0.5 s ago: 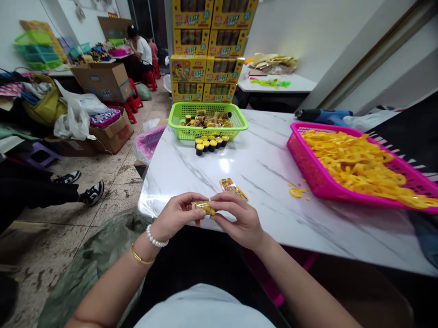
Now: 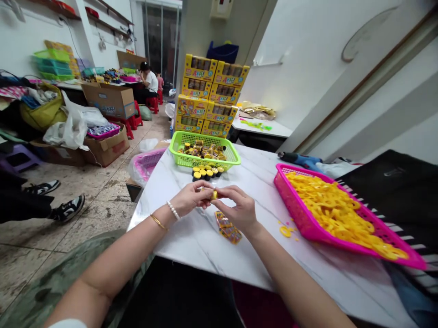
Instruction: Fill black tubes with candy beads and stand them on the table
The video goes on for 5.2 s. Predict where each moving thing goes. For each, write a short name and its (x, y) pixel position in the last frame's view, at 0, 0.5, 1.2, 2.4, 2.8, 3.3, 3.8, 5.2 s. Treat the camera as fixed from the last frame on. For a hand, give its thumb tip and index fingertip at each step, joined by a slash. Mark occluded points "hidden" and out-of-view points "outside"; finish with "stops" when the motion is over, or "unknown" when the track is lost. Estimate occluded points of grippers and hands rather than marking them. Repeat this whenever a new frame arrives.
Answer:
yellow-capped tube with printed sleeve: (211, 194) (208, 192) (211, 156) hidden hidden hidden hidden hidden
yellow printed label sleeve: hidden hidden hidden (205, 185) (202, 187) (195, 185) (190, 181) (187, 177)
left hand: (216, 191)/(212, 192) (212, 190)/(206, 197) (203, 181)/(204, 192) (199, 181)/(195, 186) (201, 182)/(197, 187) (197, 181)/(195, 185) (190, 178)/(181, 173) (186, 174)/(185, 175)
right hand: (213, 201)/(214, 194) (209, 198)/(212, 194) (210, 161)/(211, 156) (204, 180)/(205, 188) (205, 181)/(205, 189) (204, 176)/(201, 182) (198, 177)/(195, 173) (195, 176)/(200, 172)

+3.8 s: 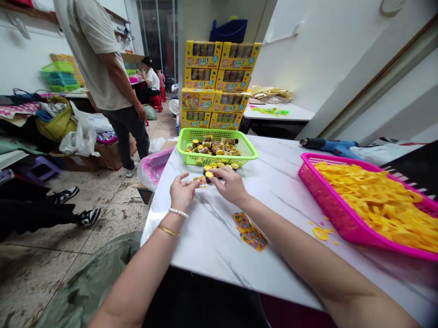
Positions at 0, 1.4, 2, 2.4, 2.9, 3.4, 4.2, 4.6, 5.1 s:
left hand: (201, 180)/(190, 174) (196, 176)/(195, 176) (193, 176)/(195, 176) (195, 176)/(197, 175) (196, 177)/(196, 176) (201, 178)/(199, 179) (200, 175)/(197, 177) (208, 181)/(203, 181) (214, 188)/(208, 183)
right hand: (210, 177)/(206, 173) (206, 178)/(212, 172) (209, 182)/(215, 173) (211, 178)/(217, 172) (210, 181)/(215, 174) (210, 180)/(217, 171) (208, 185)/(213, 178) (211, 185)/(207, 176) (213, 188)/(207, 181)

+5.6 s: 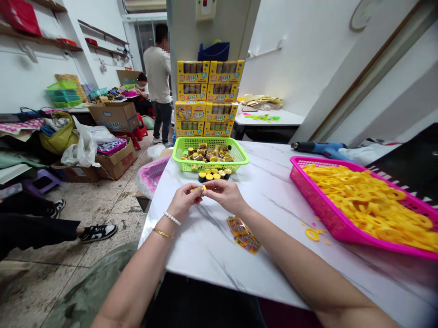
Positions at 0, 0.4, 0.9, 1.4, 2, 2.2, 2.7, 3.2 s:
yellow printed label sleeve: (201, 190) (196, 193) (203, 200) (203, 200) hidden hidden hidden hidden
black tube with yellow cap: (203, 190) (200, 192) (203, 200) (203, 200) hidden hidden hidden hidden
yellow printed label sleeve: hidden hidden hidden hidden (231, 223) (232, 224) (208, 193) (211, 193)
left hand: (203, 186)/(202, 189) (204, 189)/(201, 193) (201, 183)/(201, 199) (202, 183)/(201, 200) (205, 188)/(204, 197) (214, 195)/(209, 203) (214, 197)/(208, 202) (201, 185)/(202, 192)
right hand: (203, 192)/(203, 186) (202, 195)/(203, 190) (204, 199)/(205, 194) (203, 201)/(204, 198) (218, 173)/(215, 171) (234, 219)/(233, 218) (213, 196)/(213, 189) (212, 185)/(215, 198)

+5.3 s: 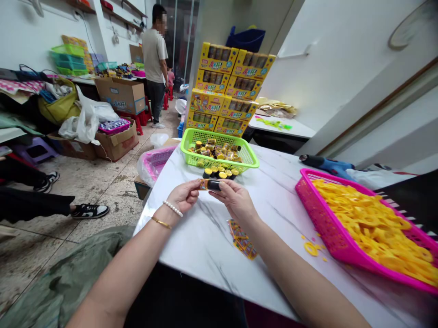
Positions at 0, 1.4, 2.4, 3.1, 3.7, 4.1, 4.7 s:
yellow printed label sleeve: (203, 184) (213, 193) (214, 202) hidden hidden hidden hidden
black tube with yellow cap: (214, 185) (214, 193) (215, 201) hidden hidden hidden hidden
yellow printed label sleeve: hidden hidden hidden hidden (228, 207) (218, 194) (212, 190)
left hand: (202, 181)/(203, 181) (219, 194)/(213, 189) (217, 187)/(212, 200) (212, 186)/(214, 196) (222, 195)/(215, 200) (215, 190)/(210, 195) (213, 185)/(211, 192)
right hand: (220, 182)/(217, 183) (219, 199)/(216, 192) (216, 202)/(217, 195) (228, 158)/(229, 150) (229, 202)/(230, 204) (217, 187)/(220, 195) (216, 184)/(215, 193)

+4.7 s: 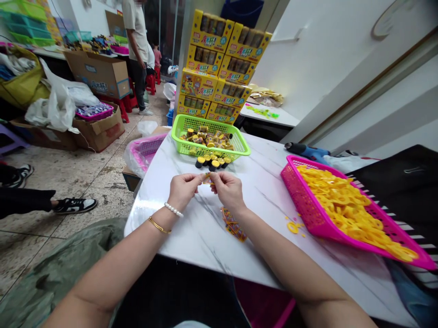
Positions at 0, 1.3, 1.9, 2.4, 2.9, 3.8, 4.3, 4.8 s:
yellow printed label sleeve: (206, 179) (189, 167) (192, 168) (195, 169) (196, 175) (182, 170) (198, 179) (207, 174)
black tube with yellow cap: hidden (199, 165) (202, 166) (207, 166) (209, 179) (221, 185) hidden hidden
left hand: (207, 173)/(204, 181) (187, 167)/(188, 165) (189, 167)/(190, 167) (194, 163)/(189, 169) (208, 178)/(203, 175) (195, 170)/(193, 168) (196, 162)/(189, 163) (201, 169)/(195, 173)
right hand: (210, 172)/(209, 181) (201, 164)/(208, 162) (201, 168)/(209, 163) (206, 168)/(214, 164) (209, 183)/(211, 174) (216, 181)/(218, 175) (205, 179)/(205, 180) (213, 173)/(214, 175)

